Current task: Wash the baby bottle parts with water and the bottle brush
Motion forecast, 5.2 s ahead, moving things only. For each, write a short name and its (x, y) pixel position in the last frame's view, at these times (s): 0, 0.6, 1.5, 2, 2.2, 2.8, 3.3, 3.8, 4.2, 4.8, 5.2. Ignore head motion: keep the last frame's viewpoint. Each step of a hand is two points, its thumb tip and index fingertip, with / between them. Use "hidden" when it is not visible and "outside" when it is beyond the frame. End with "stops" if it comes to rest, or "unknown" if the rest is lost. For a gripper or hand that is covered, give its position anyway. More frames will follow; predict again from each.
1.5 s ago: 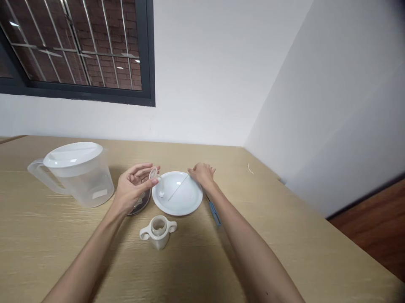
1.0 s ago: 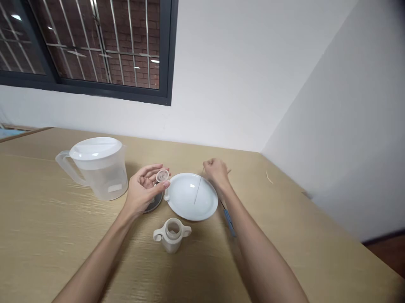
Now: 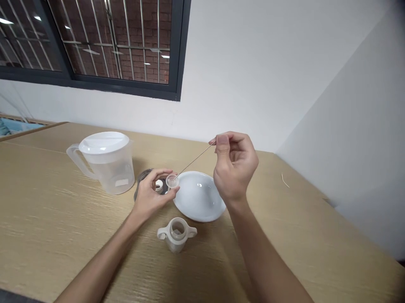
thin wire straw brush: (196, 159) (193, 161) (177, 171) (175, 172) (172, 173) (176, 171) (185, 165) (204, 161) (197, 162) (182, 169) (174, 171)
left hand: (178, 187)/(171, 173) (179, 189)/(172, 173) (178, 190)/(170, 170) (180, 188)/(168, 168) (177, 185)/(165, 166) (177, 189)/(172, 179) (177, 190)/(173, 176) (177, 193)/(172, 175) (178, 195)/(171, 176) (178, 193)/(173, 176) (176, 188)/(170, 173)
right hand: (223, 134)/(219, 139) (217, 140)/(214, 143) (181, 155)/(179, 160) (177, 157)/(175, 163) (172, 163)/(171, 168) (179, 156)/(179, 161) (199, 143)/(199, 150) (245, 128)/(242, 135) (224, 135)/(221, 140) (193, 151)/(191, 156) (177, 159)/(176, 163)

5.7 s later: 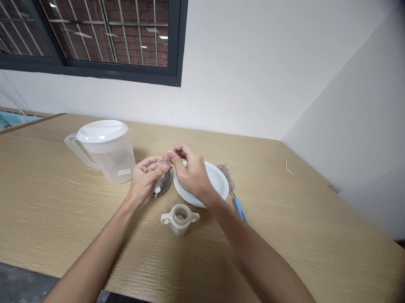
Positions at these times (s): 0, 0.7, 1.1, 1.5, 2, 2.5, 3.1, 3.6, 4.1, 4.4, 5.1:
clear bottle nipple with weighted straw: (163, 165) (170, 173) (173, 176) (173, 176) (169, 168) (168, 173) (169, 172) (170, 173) (170, 171) (170, 169) (170, 173)
thin wire straw brush: (180, 156) (188, 152) (201, 148) (194, 151) (171, 161) (175, 161) (197, 149) (188, 154) (173, 162) (171, 162) (175, 162)
left hand: (169, 167)/(164, 159) (177, 181)/(165, 174) (177, 186)/(170, 172) (177, 186)/(171, 171) (173, 173)/(166, 165) (175, 180)/(164, 172) (174, 183)/(166, 170) (175, 183)/(168, 168) (176, 178)/(169, 166) (176, 177)/(168, 165) (175, 180)/(165, 173)
right hand: (171, 152)/(170, 156) (209, 123)/(209, 131) (238, 112)/(233, 120) (221, 120)/(218, 127) (173, 151)/(172, 156) (185, 142)/(184, 147) (244, 113)/(241, 121) (214, 127)/(212, 133) (178, 145)/(178, 150) (174, 150)/(173, 155) (184, 141)/(184, 146)

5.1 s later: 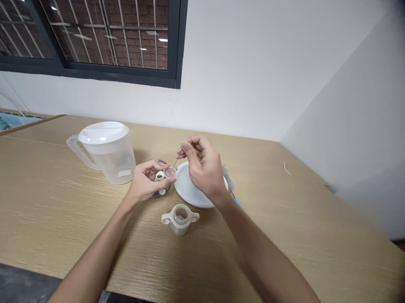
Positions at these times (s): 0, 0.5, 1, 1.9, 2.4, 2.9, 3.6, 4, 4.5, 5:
thin wire straw brush: (175, 162) (198, 150) (196, 152) (173, 164) (169, 163) (175, 163) (196, 151) (192, 153) (186, 154) (176, 159)
right hand: (184, 142)/(184, 147) (238, 115)/(235, 122) (228, 118)/(225, 126) (178, 148)/(177, 152) (172, 155)/(170, 160) (181, 147)/(180, 152) (241, 118)/(235, 124) (234, 121)/(228, 126) (216, 125)/(213, 131) (188, 140)/(187, 145)

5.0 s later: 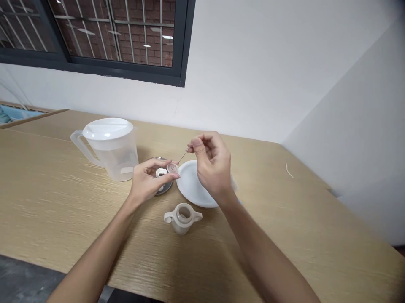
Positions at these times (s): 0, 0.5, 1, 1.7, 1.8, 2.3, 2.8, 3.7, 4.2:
thin wire straw brush: (182, 157) (183, 160) (183, 163) (207, 153) (204, 153) (183, 161) (188, 159) (198, 154) (202, 152)
left hand: (179, 177)/(172, 166) (177, 171)/(168, 163) (181, 182)/(172, 174) (182, 183)/(173, 175) (181, 183)/(173, 174) (181, 177)/(174, 166) (179, 174)/(169, 164) (180, 180)/(172, 172) (182, 182)/(173, 172)
right hand: (196, 138)/(194, 143) (171, 157)/(169, 162) (194, 141)/(193, 147) (250, 118)/(246, 125) (243, 120)/(239, 127) (196, 142)/(194, 146) (176, 155)/(174, 159) (241, 123)/(239, 129) (244, 121)/(241, 127)

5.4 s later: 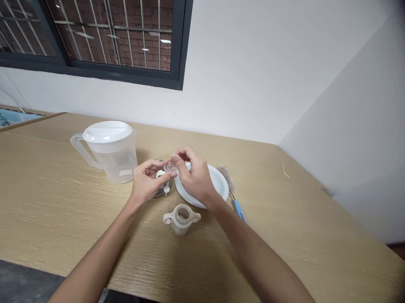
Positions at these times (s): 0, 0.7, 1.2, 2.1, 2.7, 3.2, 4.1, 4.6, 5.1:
clear bottle nipple with weighted straw: (170, 168) (175, 174) (176, 176) (176, 176) (174, 175) (172, 171) (174, 176) stops
thin wire straw brush: hidden (180, 164) (188, 161) (201, 157) (191, 159) (177, 162) (176, 168) (202, 157) (200, 157)
left hand: (178, 176)/(168, 165) (179, 181)/(170, 175) (180, 184)/(173, 175) (181, 185)/(173, 175) (180, 182)/(172, 172) (178, 179)/(170, 169) (178, 183)/(168, 177) (179, 184)/(170, 178) (181, 185)/(171, 176)
right hand: (174, 156)/(174, 160) (189, 146)/(189, 151) (207, 136)/(206, 144) (238, 127)/(233, 132) (215, 135)/(213, 140) (185, 148)/(185, 152) (182, 151)/(181, 156) (237, 128)/(235, 134) (233, 129)/(231, 135)

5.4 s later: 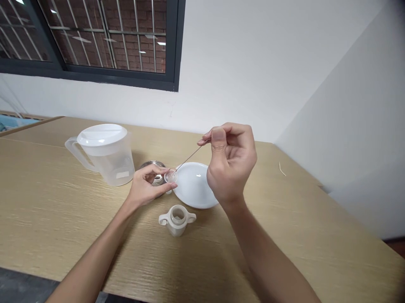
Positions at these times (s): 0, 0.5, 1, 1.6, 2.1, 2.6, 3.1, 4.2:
clear bottle nipple with weighted straw: (170, 177) (169, 175) (163, 170) (170, 177) (170, 176) (169, 176) (165, 172) (167, 175)
thin wire straw brush: (190, 157) (179, 160) (177, 163) (174, 166) (188, 157) (185, 157) (169, 165) (174, 163)
left hand: (176, 185)/(167, 177) (174, 183)/(167, 173) (172, 178)/(162, 169) (174, 184)/(166, 178) (174, 183)/(165, 177) (173, 183)/(165, 176) (171, 180)/(162, 171) (172, 182)/(162, 175)
right hand: (220, 129)/(217, 135) (190, 142)/(188, 147) (167, 160)/(165, 165) (184, 146)/(182, 151) (218, 132)/(216, 140) (214, 132)/(213, 138) (180, 151)/(178, 154) (195, 142)/(194, 148)

